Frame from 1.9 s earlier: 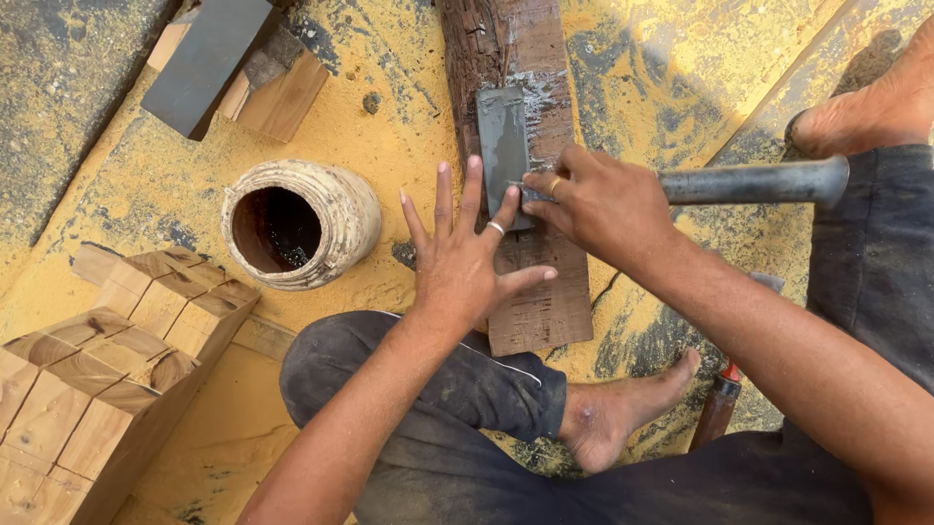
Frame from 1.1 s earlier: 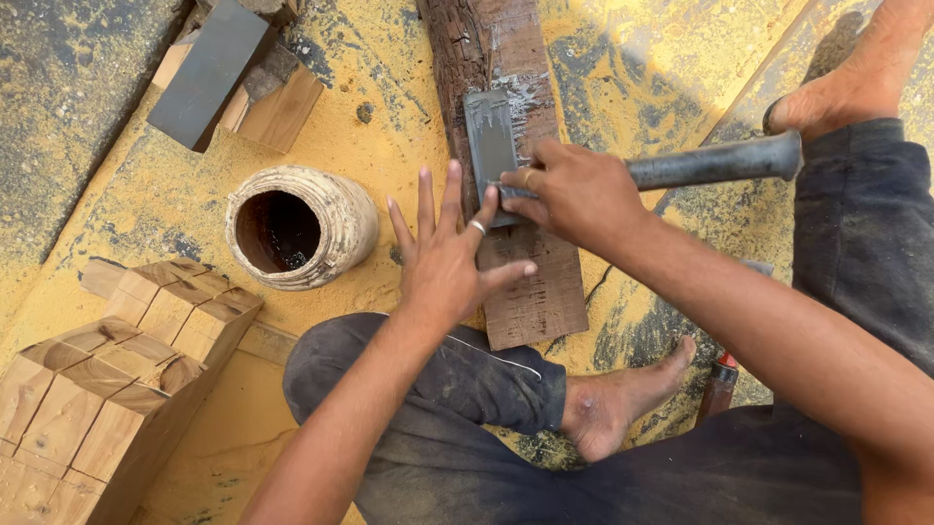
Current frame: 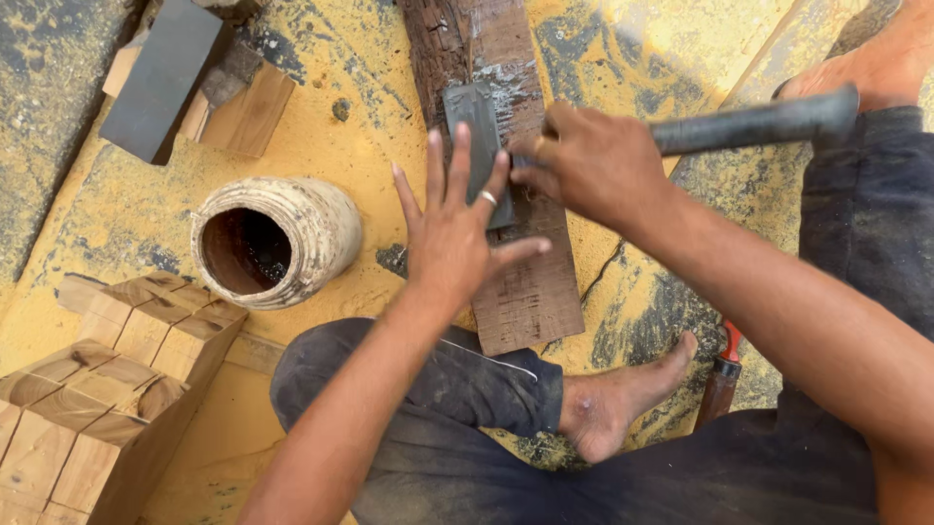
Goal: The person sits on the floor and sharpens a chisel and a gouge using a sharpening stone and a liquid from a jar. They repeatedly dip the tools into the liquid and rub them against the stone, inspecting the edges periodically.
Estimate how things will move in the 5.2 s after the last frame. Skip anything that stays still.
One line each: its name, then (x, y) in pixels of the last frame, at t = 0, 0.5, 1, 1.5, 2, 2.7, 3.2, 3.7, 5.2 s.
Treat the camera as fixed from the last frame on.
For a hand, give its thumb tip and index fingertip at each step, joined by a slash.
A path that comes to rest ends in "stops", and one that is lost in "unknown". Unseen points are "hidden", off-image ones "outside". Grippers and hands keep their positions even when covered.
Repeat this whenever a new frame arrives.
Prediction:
chisel with grey metal handle: (680, 137) (675, 130) (661, 97) (651, 99) (657, 86) (683, 163) (692, 145) (671, 113) (654, 74)
left hand: (548, 254)/(503, 159) (545, 250)/(502, 160) (533, 213)/(489, 130) (530, 204)/(483, 123) (538, 197)/(490, 113) (555, 257)/(513, 170) (560, 250)/(521, 161) (544, 232)/(501, 149) (535, 185)/(485, 107)
right hand: (527, 185)/(524, 148) (518, 184)/(520, 147) (508, 157)/(510, 122) (502, 152)/(503, 117) (506, 141)/(506, 103) (530, 195)/(528, 159) (534, 195)/(535, 158) (518, 175)/(521, 139) (502, 141)/(502, 102)

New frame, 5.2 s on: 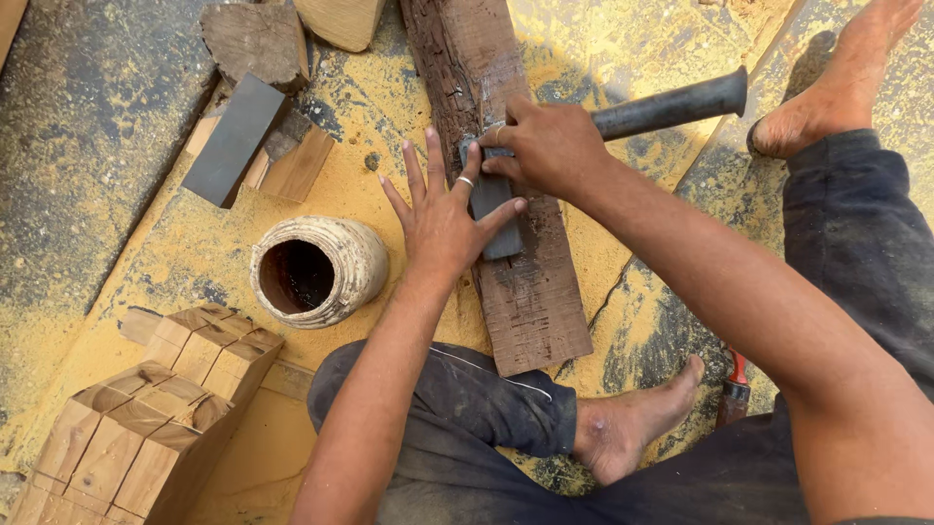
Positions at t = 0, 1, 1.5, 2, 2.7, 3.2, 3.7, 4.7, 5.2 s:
chisel with grey metal handle: (616, 122) (644, 136) (657, 158) (694, 499) outside outside outside outside outside
left hand: (523, 220)/(475, 157) (541, 228)/(498, 154) (553, 255)/(504, 174) outside/(554, 473) outside outside outside outside/(722, 468) outside/(734, 478)
right hand: (490, 184)/(489, 152) (510, 186)/(509, 151) (521, 203)/(518, 170) (698, 417)/(612, 409) outside outside outside outside outside

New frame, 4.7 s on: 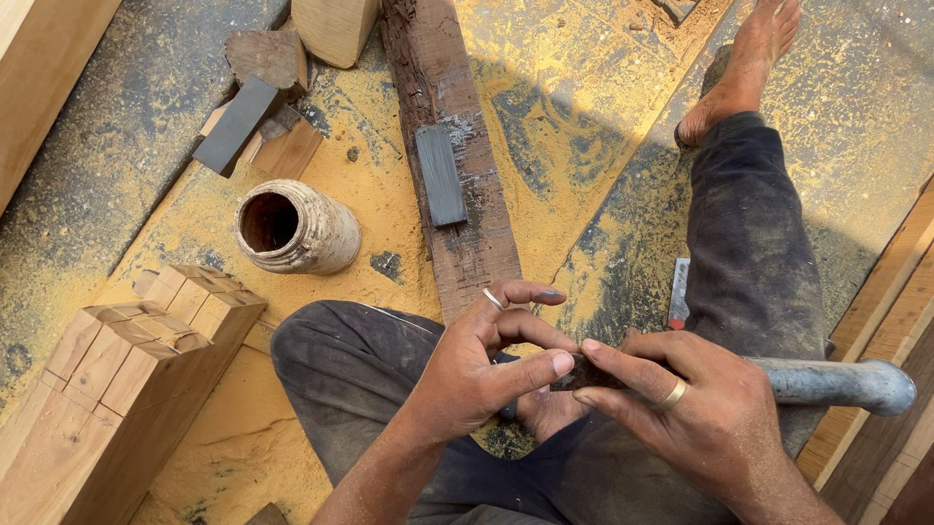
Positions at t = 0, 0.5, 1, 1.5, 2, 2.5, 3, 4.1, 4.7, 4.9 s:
chisel with grey metal handle: (737, 378) (735, 374) (727, 372) (723, 377) (670, 335) (561, 170) (564, 145) (574, 126) (554, 77) (561, 118)
left hand: (558, 362)/(553, 297) (555, 354)/(560, 303) (544, 356)/(558, 302) (552, 399)/(559, 304) (499, 345)/(515, 286) (471, 263)/(443, 205) (481, 240)/(453, 177) (485, 223)/(457, 166) (474, 180)/(446, 130) (480, 199)/(447, 143)
right hand: (588, 402)/(595, 342) (589, 406)/(597, 343) (591, 405)/(599, 343) (587, 409)/(594, 345) (564, 366)/(553, 308) (463, 209)/(464, 189) (468, 190)/(466, 169) (474, 178)/(473, 156) (460, 136)/(457, 113) (464, 165)/(461, 143)

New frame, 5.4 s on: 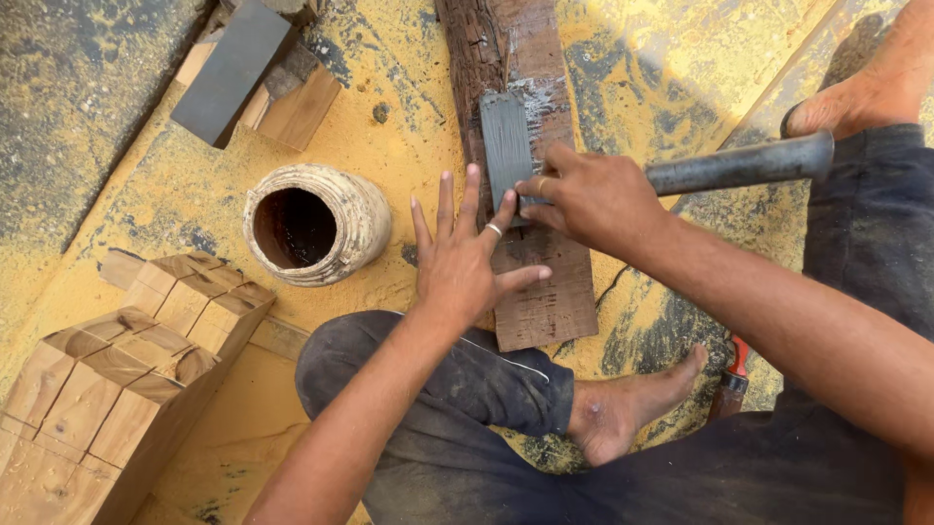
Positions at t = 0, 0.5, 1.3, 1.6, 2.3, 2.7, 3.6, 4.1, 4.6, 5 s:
chisel with grey metal handle: (674, 178) (675, 160) (676, 82) (688, 147) (689, 60) (744, 298) outside outside outside outside
left hand: (549, 259)/(509, 177) (553, 248)/(513, 164) (548, 190)/(506, 108) (559, 254)/(518, 164) (559, 183)/(517, 94) (571, 392)/(512, 307) outside outside outside outside
right hand: (531, 212)/(530, 179) (528, 199)/(526, 165) (525, 132)/(523, 93) (535, 195)/(534, 159) (533, 124)/(535, 85) (578, 311)/(566, 271) (822, 515)/(704, 499) outside/(707, 506) (809, 508)/(699, 483) outside/(715, 504)

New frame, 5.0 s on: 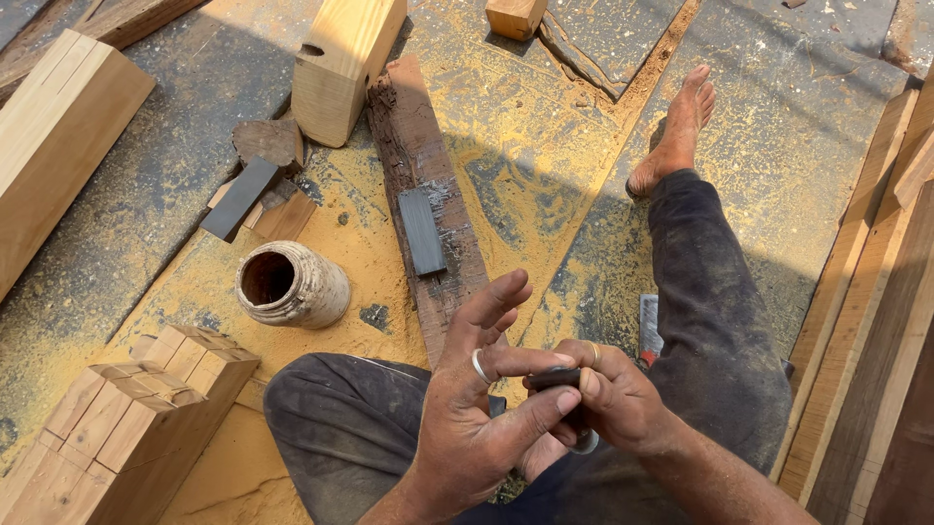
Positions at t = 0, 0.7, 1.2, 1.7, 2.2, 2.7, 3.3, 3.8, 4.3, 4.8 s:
chisel with grey metal handle: (569, 408) (689, 378) (690, 362) (712, 324) (716, 313) (717, 319) (691, 315) (701, 312) (703, 318) (705, 323)
small wet grey sharpening stone: (422, 232) (422, 232) (422, 232) (422, 232) (429, 222) (428, 239) (435, 227) (445, 223) stops
left hand: (567, 399)/(560, 372) (546, 393)/(522, 334) (543, 385)/(543, 320) (439, 198)/(386, 176) (436, 185)/(383, 147) (452, 277)/(398, 248) (469, 268)/(402, 235) (307, 384)/(248, 395) (330, 425)/(289, 446) (260, 471)/(267, 458)
right hand: (591, 370)/(542, 384) (563, 412)/(557, 365) (575, 402)/(571, 354) (605, 352)/(615, 306) (617, 336)/(631, 291) (627, 340)/(645, 294) (611, 329)/(627, 283) (654, 324)/(675, 294) unknown

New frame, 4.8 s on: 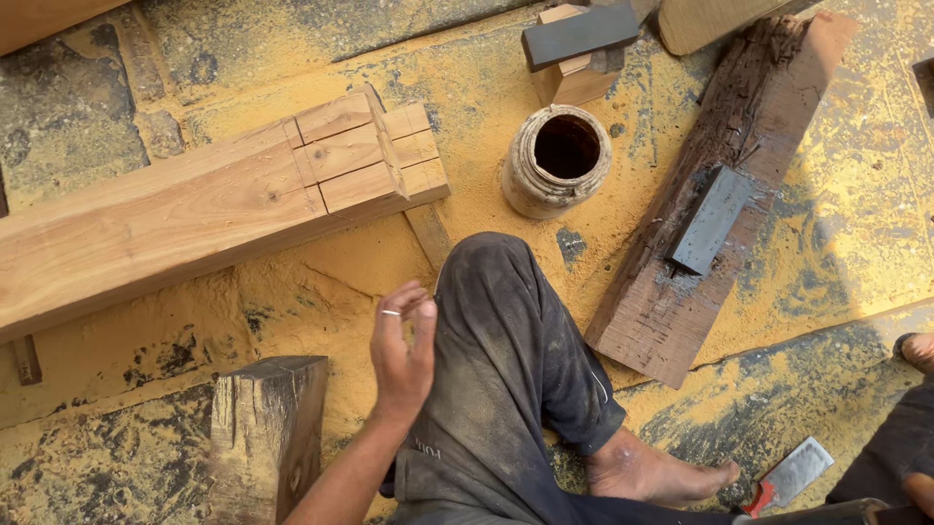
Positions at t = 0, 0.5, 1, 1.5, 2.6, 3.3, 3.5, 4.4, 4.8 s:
chisel with grey metal handle: (861, 515) (748, 379) (713, 358) (658, 336) (634, 311) (631, 308) (640, 306) (816, 373) (760, 373)
crusty white open jar: (555, 162) (555, 162) (549, 167) (589, 199) (595, 235) (595, 235) (597, 232) (601, 188) (600, 201)
left hand: (432, 308)/(426, 294) (678, 494)/(666, 461) (565, 220)/(530, 142) (593, 266)/(609, 173) (595, 312)/(647, 270) (592, 312)/(648, 273) (606, 303)/(652, 252) (610, 245)/(621, 152) (611, 264)/(637, 177)
right hand: outside (753, 412)/(745, 361) (697, 424)/(700, 394) (663, 395)/(684, 358) (634, 328)/(647, 306) (630, 325)/(647, 311) (649, 342)/(658, 313) (813, 438)/(851, 405) (787, 448)/(799, 409)

